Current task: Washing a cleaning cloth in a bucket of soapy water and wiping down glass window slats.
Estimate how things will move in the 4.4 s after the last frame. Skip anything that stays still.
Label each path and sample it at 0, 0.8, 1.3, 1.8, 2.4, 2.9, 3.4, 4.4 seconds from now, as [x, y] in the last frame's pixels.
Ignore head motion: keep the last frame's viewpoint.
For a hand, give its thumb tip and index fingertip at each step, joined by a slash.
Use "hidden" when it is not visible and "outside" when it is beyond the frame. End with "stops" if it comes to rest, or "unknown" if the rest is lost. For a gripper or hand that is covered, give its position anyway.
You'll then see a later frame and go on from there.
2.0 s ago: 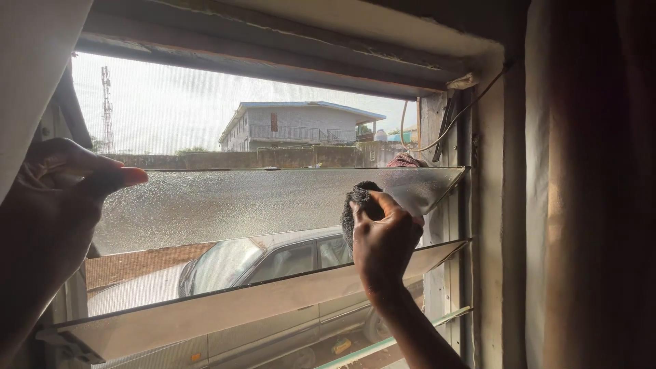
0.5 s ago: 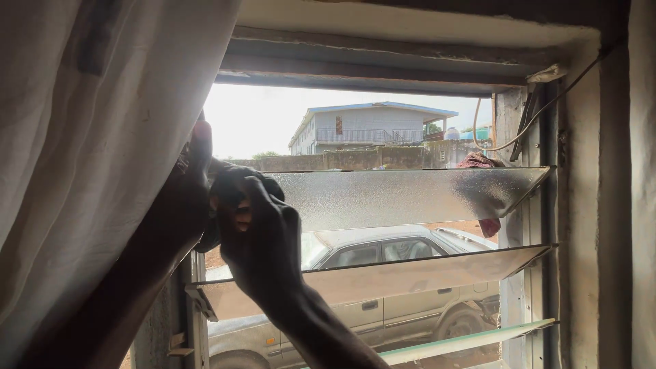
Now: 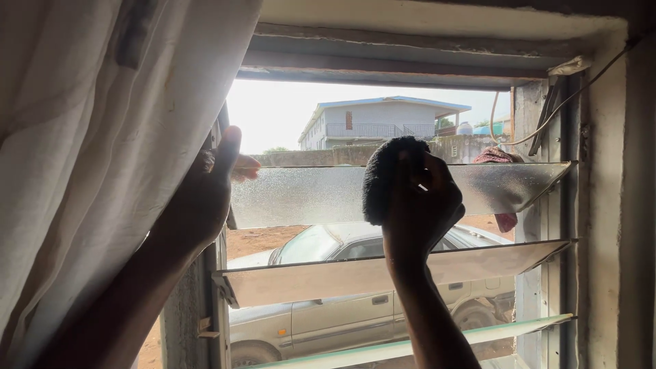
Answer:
dark cleaning cloth: [390, 176] [231, 258] [271, 259] [413, 261] [496, 234] [484, 223] [427, 198] [317, 222]
frosted glass window slat: [384, 193] [386, 199] [389, 207] [377, 201] [383, 202] [385, 202] [388, 197] [398, 185]
left hand: [228, 134]/[251, 171] [254, 181]/[255, 178] [267, 217]/[262, 227] [269, 226]/[265, 228] [272, 229]/[269, 229] [274, 231]/[273, 230] [271, 228]/[273, 226] [272, 145]/[278, 143]
right hand: [399, 157]/[408, 154] [221, 228]/[239, 240] [277, 257]/[274, 252] [461, 209]/[453, 201] [459, 190]/[466, 174] [459, 174]/[483, 191] [406, 183]/[414, 166] [327, 207]/[294, 198]

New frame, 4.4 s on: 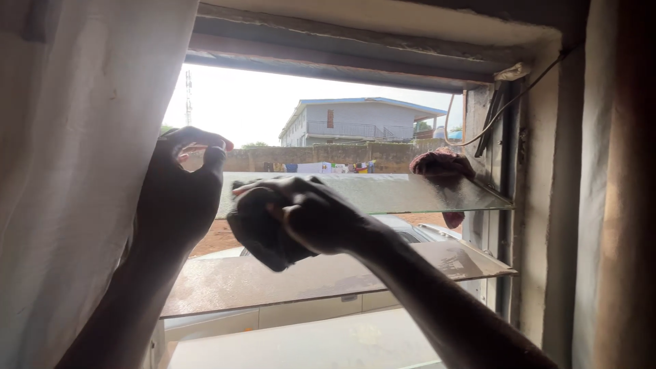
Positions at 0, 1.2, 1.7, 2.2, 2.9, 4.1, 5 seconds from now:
dark cleaning cloth: [264, 228] [479, 229] [495, 167] [502, 172] [492, 174] [506, 166] [507, 158]
frosted glass window slat: [348, 193] [310, 199] [311, 204] [309, 204] [308, 205] [317, 207] [313, 211]
left hand: [217, 147]/[224, 144] [313, 204]/[285, 198] [391, 216]/[387, 225] [391, 220]/[393, 218] [390, 223]/[392, 222] [390, 227]/[392, 214] [389, 231]/[390, 220]
right hand: [275, 213]/[242, 202] [462, 220]/[443, 203] [525, 178]/[484, 170] [517, 182]/[484, 177] [508, 183]/[484, 178] [532, 181]/[487, 163] [531, 181]/[491, 163]

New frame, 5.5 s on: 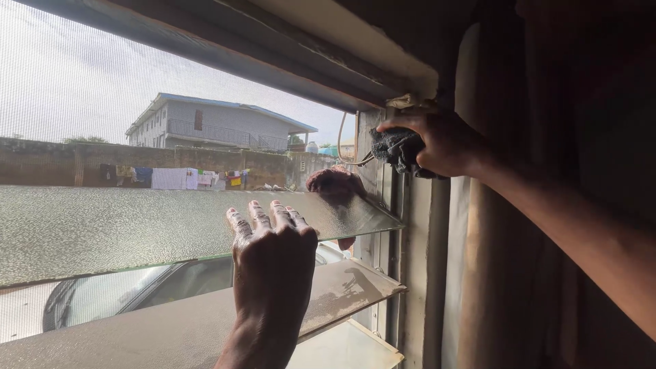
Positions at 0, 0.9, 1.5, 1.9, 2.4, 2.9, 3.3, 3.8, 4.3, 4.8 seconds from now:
dark cleaning cloth: [400, 150] [368, 151] [367, 169] [368, 156] [365, 155] [377, 150] [365, 152] [356, 146] [365, 155] [423, 111]
left hand: [289, 244]/[288, 224] [297, 243]/[292, 228] [292, 248]/[286, 232] [295, 249]/[292, 238] [300, 246]/[288, 229] [293, 248]/[291, 237] [303, 237]/[287, 223] [295, 243]/[289, 228] [299, 249]/[293, 234] [294, 242]/[292, 235]
right hand: [424, 154]/[383, 138] [379, 119]/[384, 127] [370, 144]/[369, 133] [381, 138]/[380, 138] [378, 147]/[382, 150] [385, 128]/[386, 133] [382, 139]/[382, 143] [375, 137]/[376, 143] [381, 138]/[382, 144] [440, 118]/[423, 90]

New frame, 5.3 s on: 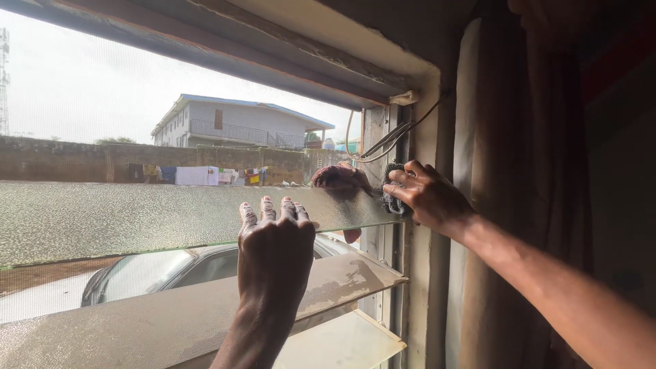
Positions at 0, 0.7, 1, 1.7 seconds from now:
dark cleaning cloth: [396, 191] [378, 196] [344, 212] [114, 236]
left hand: [296, 228]/[292, 216] [298, 226]/[295, 202] [300, 225]/[294, 222] [53, 228]/[39, 205]
right hand: [418, 196]/[387, 182] [397, 195]/[372, 187] [359, 212]/[331, 191] [112, 257]/[102, 214]

